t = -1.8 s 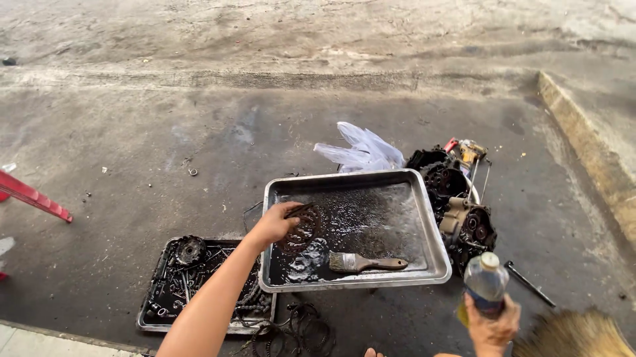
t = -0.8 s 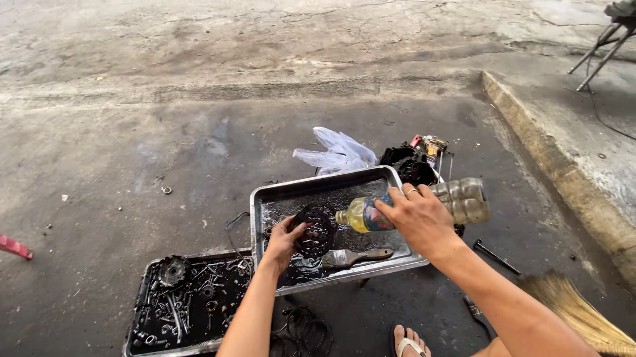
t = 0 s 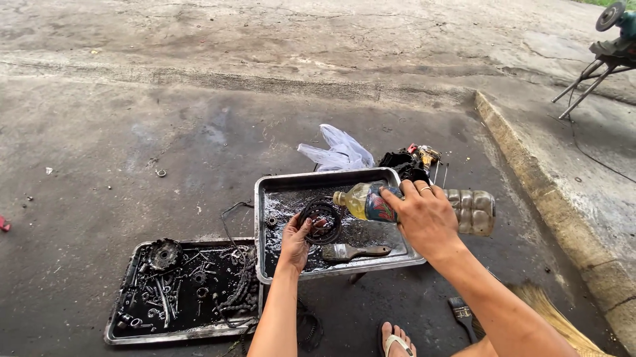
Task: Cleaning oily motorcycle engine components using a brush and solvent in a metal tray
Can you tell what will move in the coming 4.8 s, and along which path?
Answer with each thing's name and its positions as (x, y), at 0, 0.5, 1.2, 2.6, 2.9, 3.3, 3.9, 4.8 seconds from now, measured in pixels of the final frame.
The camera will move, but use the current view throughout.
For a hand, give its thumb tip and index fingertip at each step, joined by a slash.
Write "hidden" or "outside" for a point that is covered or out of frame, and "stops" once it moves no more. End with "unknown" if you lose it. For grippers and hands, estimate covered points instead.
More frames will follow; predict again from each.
plastic bottle of yellow solvent: (417, 207) (423, 215) (416, 222) (402, 228) (401, 223) (400, 225) (407, 227) (392, 231)
stack of black clutch plate rings: (320, 222) (314, 219) (314, 217) (306, 209) (311, 228) (311, 221) (311, 228) (300, 238)
left hand: (307, 218)/(306, 212) (302, 217)/(300, 210) (299, 216)/(300, 209) (299, 216)/(293, 205) (307, 218)/(306, 216) (296, 214)/(298, 214) (313, 235)/(313, 224) (282, 213)/(310, 210)
right hand: (405, 216)/(384, 191) (410, 225)/(392, 195) (403, 232)/(383, 202) (391, 239)/(370, 213) (387, 236)/(369, 205) (387, 236)/(368, 206) (395, 233)/(376, 211) (383, 245)/(361, 214)

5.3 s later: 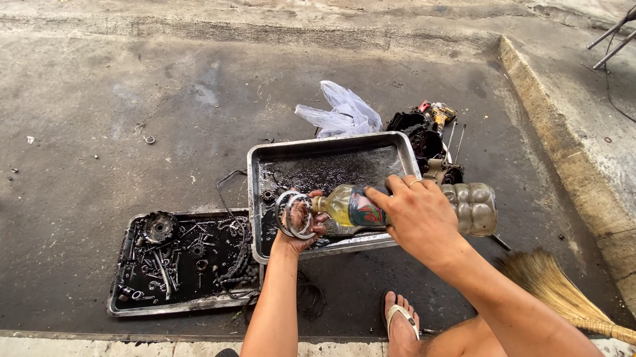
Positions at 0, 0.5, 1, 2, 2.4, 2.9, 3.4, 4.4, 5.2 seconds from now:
plastic bottle of yellow solvent: (405, 208) (423, 206) (421, 202) (415, 207) (431, 199) (423, 200) (434, 210) (415, 211) (415, 218)
stack of black clutch plate rings: (297, 214) (308, 202) (300, 200) (304, 205) (322, 210) (323, 211) (315, 203) (298, 217) (291, 211)
left hand: (291, 189)/(319, 191) (294, 195)/(298, 189) (316, 207)/(307, 194) (313, 199)/(310, 194) (307, 212)/(308, 197) (313, 209)/(307, 198) (304, 196)/(297, 192) (286, 200)/(307, 199) (276, 196)/(289, 206)
right hand: (395, 224)/(371, 189) (409, 220)/(387, 187) (408, 218)/(387, 182) (403, 221)/(379, 193) (417, 204)/(396, 183) (408, 217)/(390, 182) (418, 220)/(399, 199) (401, 226)/(379, 195) (407, 232)/(380, 206)

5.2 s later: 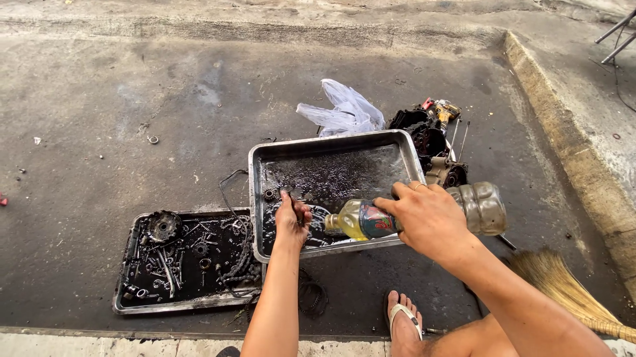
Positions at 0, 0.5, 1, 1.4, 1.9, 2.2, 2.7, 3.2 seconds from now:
plastic bottle of yellow solvent: (417, 215) (405, 179) (416, 159) (396, 169) (383, 168) (388, 167) (393, 173) (378, 186)
stack of black clutch plate rings: (294, 209) (300, 168) (298, 172) (204, 178) hidden hidden hidden hidden
left hand: (279, 194)/(291, 204) (300, 177)/(306, 166) (289, 173)/(287, 163) (189, 186)/(192, 179) outside (280, 226)/(276, 220) (306, 214)/(304, 203) (309, 200)/(310, 189)
right hand: (409, 230)/(382, 204) (404, 199)/(402, 162) (407, 172)/(425, 138) (387, 184)/(402, 144) (382, 187)/(391, 149) (383, 187)/(400, 147) (387, 190)/(400, 152) (371, 202)/(378, 160)

